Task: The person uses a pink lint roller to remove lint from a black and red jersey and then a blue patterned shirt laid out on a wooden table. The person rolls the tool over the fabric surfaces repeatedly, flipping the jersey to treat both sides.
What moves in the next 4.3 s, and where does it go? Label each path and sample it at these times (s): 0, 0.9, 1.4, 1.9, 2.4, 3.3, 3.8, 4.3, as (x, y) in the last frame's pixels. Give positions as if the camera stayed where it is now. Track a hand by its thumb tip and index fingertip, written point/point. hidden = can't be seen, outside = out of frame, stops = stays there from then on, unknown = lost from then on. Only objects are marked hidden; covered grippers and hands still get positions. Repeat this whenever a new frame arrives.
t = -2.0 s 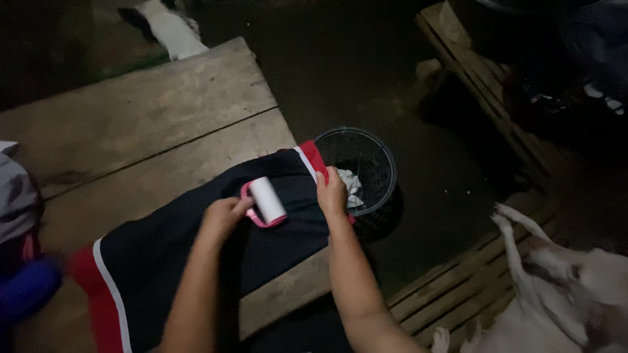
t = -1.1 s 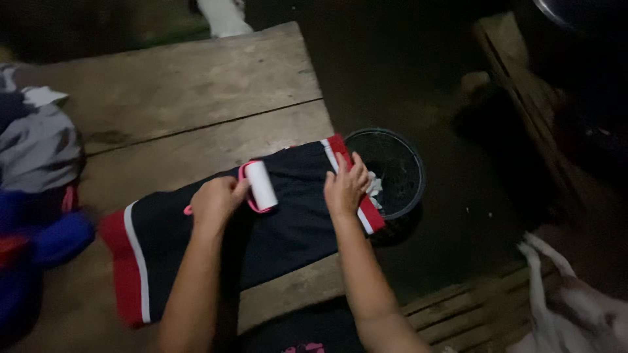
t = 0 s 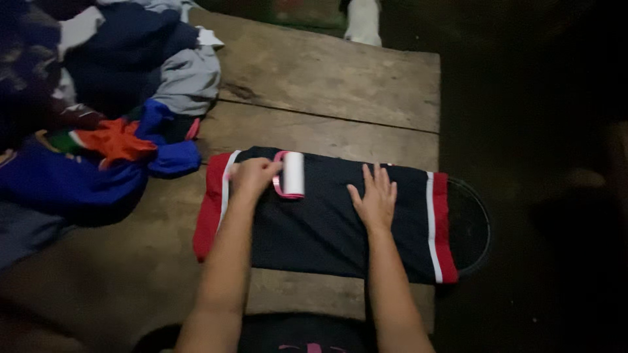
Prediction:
pink lint roller: (287, 175) (213, 208) (252, 231) (217, 168) (310, 186) (479, 201) (489, 212) (399, 167)
black jersey with red and white trim: (326, 214) (326, 214) (326, 214) (324, 203) (352, 216) (447, 225) (466, 226) (466, 226)
left hand: (282, 163)/(272, 168) (205, 196)/(199, 202) (245, 220)/(239, 223) (234, 188)/(208, 179) (306, 216)/(304, 192) (482, 237)/(478, 223) (488, 237)/(485, 223) (401, 193)/(399, 184)
right hand: (350, 184)/(368, 163) (320, 196)/(333, 173) (320, 197)/(333, 171) (337, 248)/(342, 205) (329, 235)/(348, 192) (498, 258)/(514, 251) (483, 236)/(483, 231) (400, 192)/(395, 186)

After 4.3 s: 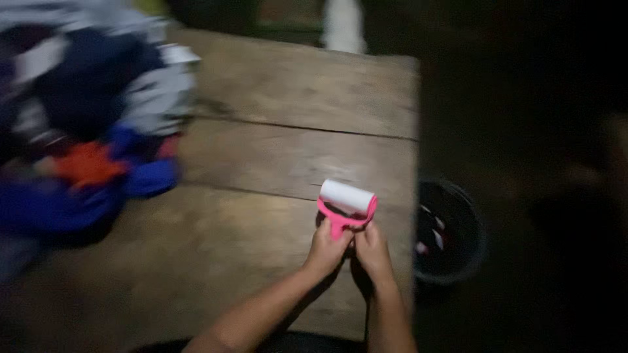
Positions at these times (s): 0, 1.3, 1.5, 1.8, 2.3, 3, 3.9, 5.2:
pink lint roller: (344, 204) (49, 252) (120, 264) (174, 272) (161, 239) (254, 227) (235, 261) (216, 281)
blue shirt with gold pattern: hidden outside outside outside (74, 220) (223, 242) (277, 250) (284, 259)
left hand: (351, 229)/(348, 219) (91, 253)/(84, 252) (142, 278)/(139, 273) (150, 297)/(170, 284) (180, 249)/(177, 246) (252, 244)/(252, 244) (225, 283)/(223, 275) (213, 307)/(204, 295)
right hand: (356, 225)/(351, 220) (122, 231)/(114, 234) (122, 222)/(110, 235) (126, 265)/(118, 264) (275, 281)/(266, 285) (314, 250)/(312, 233) (323, 279)/(322, 268) (315, 251)/(323, 209)

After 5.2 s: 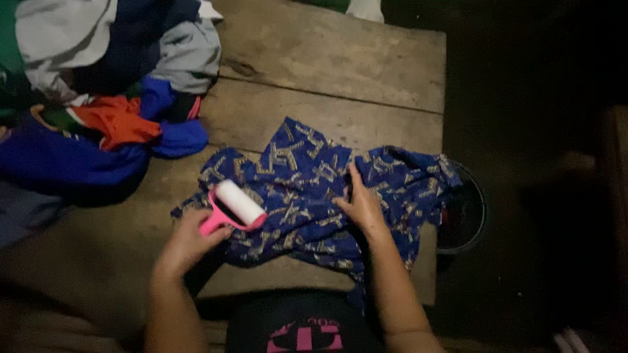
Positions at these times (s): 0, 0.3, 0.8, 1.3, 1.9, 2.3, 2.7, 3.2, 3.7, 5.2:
pink lint roller: (234, 208) (317, 183) (252, 194) (274, 192) (281, 187) (324, 188) (265, 182) (282, 165) (312, 188) (268, 103)
left hand: (228, 232)/(219, 218) (306, 182)/(296, 186) (245, 190)/(230, 194) (267, 188)/(250, 194) (274, 183)/(262, 187) (314, 184)/(303, 184) (262, 171)/(246, 181) (275, 160)/(262, 164) (305, 185)/(293, 186) (265, 131)/(253, 119)
right hand: (335, 201)/(353, 162) (340, 195)/(348, 172) (341, 194)/(350, 174) (339, 202)/(346, 183) (340, 214)/(347, 193) (343, 190)/(345, 170) (336, 197)/(346, 173) (336, 196)/(347, 171) (336, 196)/(348, 171) (363, 147)/(372, 145)

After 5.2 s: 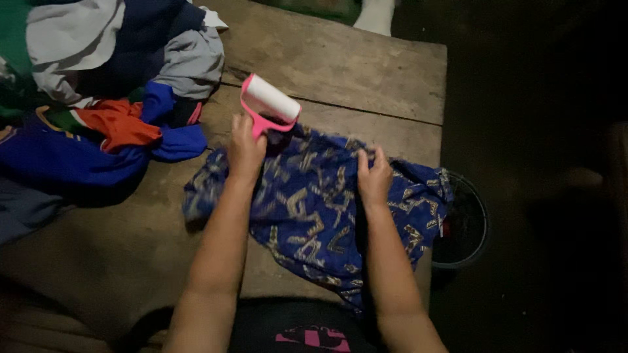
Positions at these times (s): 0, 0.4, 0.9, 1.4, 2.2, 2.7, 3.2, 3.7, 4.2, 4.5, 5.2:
pink lint roller: (268, 106) (298, 175) (269, 182) (231, 196) (252, 157) (262, 131) (274, 176) (288, 90) (237, 164) (238, 170) (286, 194)
blue shirt with gold pattern: (319, 204) (318, 200) (318, 200) (318, 200) (317, 202) (321, 207) (321, 206) (347, 137) (323, 168) (319, 168) (316, 170)
left hand: (264, 133)/(253, 121) (289, 172)/(280, 176) (256, 178)/(249, 187) (223, 192)/(209, 205) (253, 179)/(235, 173) (262, 151)/(253, 144) (272, 202)/(264, 185) (298, 114)/(293, 99) (244, 184)/(243, 170) (232, 192)/(230, 179) (265, 208)/(273, 196)
right hand: (359, 150)/(369, 149) (307, 213)/(334, 171) (322, 202)/(327, 200) (332, 198)/(337, 197) (361, 185)/(377, 168) (380, 179)/(388, 169) (350, 250)/(355, 224) (388, 136)/(400, 119) (373, 210)/(374, 193) (370, 207)/(387, 185) (321, 238)/(311, 227)

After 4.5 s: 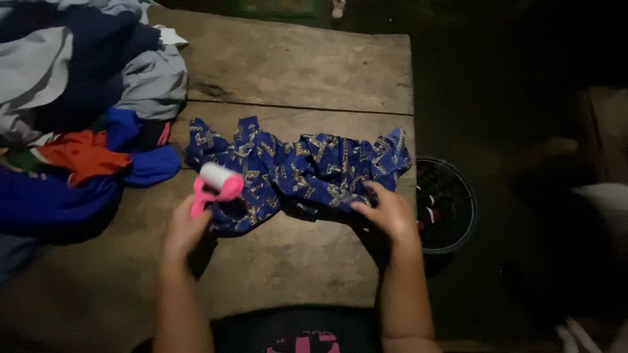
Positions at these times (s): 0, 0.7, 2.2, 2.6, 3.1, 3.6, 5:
pink lint roller: (216, 186) (267, 204) (287, 194) (296, 242) (331, 210) (263, 226) (285, 215)
blue shirt with gold pattern: (297, 174) (295, 176) (294, 180) (293, 177) (282, 179) (293, 184) (293, 184)
left hand: (212, 210)/(209, 197) (247, 222)/(255, 208) (269, 203)/(271, 193) (281, 254)/(284, 243) (317, 218)/(315, 216) (253, 223)/(245, 229) (276, 213)/(265, 224)
right hand: (351, 207)/(366, 182) (306, 245)/(294, 235) (391, 198)/(409, 187) (366, 223)/(378, 217) (368, 207)/(378, 194) (397, 199)/(399, 194) (394, 202)/(399, 196)

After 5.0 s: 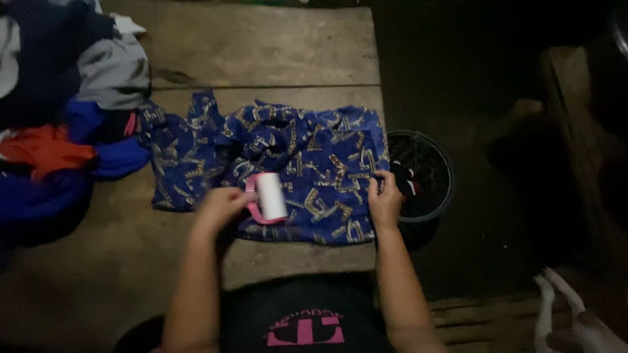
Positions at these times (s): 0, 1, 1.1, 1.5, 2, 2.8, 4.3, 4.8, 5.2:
pink lint roller: (266, 198) (231, 158) (225, 155) (210, 194) (328, 202) (309, 200) (252, 168) (216, 147) (296, 154)
blue shirt with gold pattern: (272, 167) (272, 173) (271, 174) (271, 187) (263, 190) (263, 190) (270, 206) (278, 194) (280, 192)
left hand: (257, 197)/(246, 209) (244, 183)/(214, 172) (235, 178)/(216, 172) (204, 214)/(195, 208) (318, 198)/(308, 204) (300, 196)/(290, 201) (253, 192)/(237, 176) (223, 171)/(210, 164) (285, 167)/(279, 165)
right hand: (373, 179)/(378, 173) (377, 170)/(379, 161) (374, 165)/(373, 157) (368, 190)/(371, 186) (367, 181)/(371, 178) (362, 179)/(369, 180) (326, 185)/(338, 154) (349, 148)/(382, 122) (365, 165)/(388, 142)

